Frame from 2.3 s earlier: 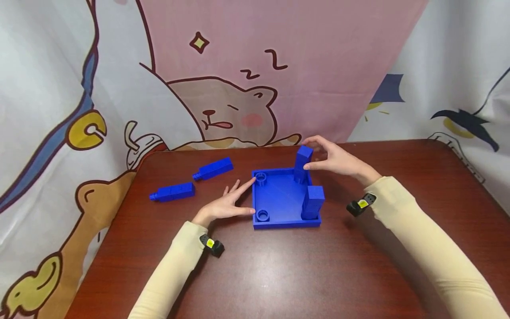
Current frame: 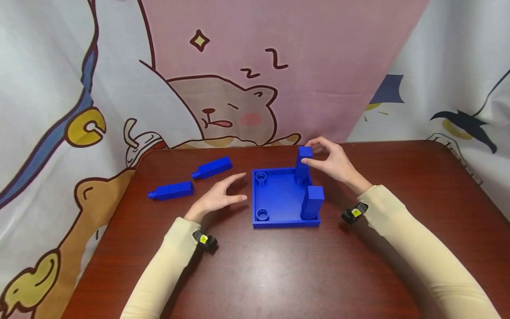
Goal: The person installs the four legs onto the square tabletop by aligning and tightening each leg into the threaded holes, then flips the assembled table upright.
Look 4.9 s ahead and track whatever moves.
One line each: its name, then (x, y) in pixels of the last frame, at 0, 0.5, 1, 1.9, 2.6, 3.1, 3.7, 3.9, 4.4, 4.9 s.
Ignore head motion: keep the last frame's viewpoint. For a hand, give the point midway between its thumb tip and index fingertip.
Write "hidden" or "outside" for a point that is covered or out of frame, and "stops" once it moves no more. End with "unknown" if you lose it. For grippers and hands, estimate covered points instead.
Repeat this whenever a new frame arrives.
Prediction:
blue square table leg: (214, 168) (214, 168) (216, 167) (218, 168) (230, 161) (247, 162) (258, 161) (260, 164) stops
left hand: (251, 186) (232, 167) (231, 161) (236, 164) (243, 155) (254, 151) (261, 149) stops

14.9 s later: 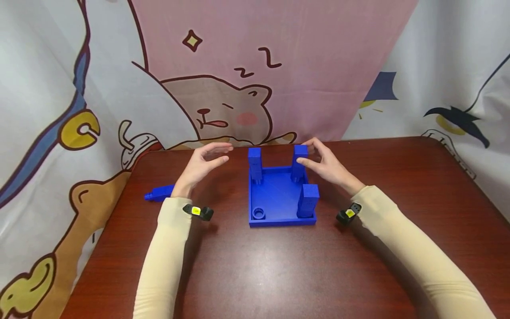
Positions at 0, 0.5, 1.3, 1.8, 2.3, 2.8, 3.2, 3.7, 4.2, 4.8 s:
blue square table leg: (165, 192) (165, 192) (165, 192) (172, 190) (177, 188) (186, 182) (205, 181) (228, 183) (252, 189) (256, 199)
left hand: (234, 152) (207, 154) (190, 178) (194, 186) (193, 177) (198, 168) (212, 166) (233, 165) (255, 172) (260, 187)

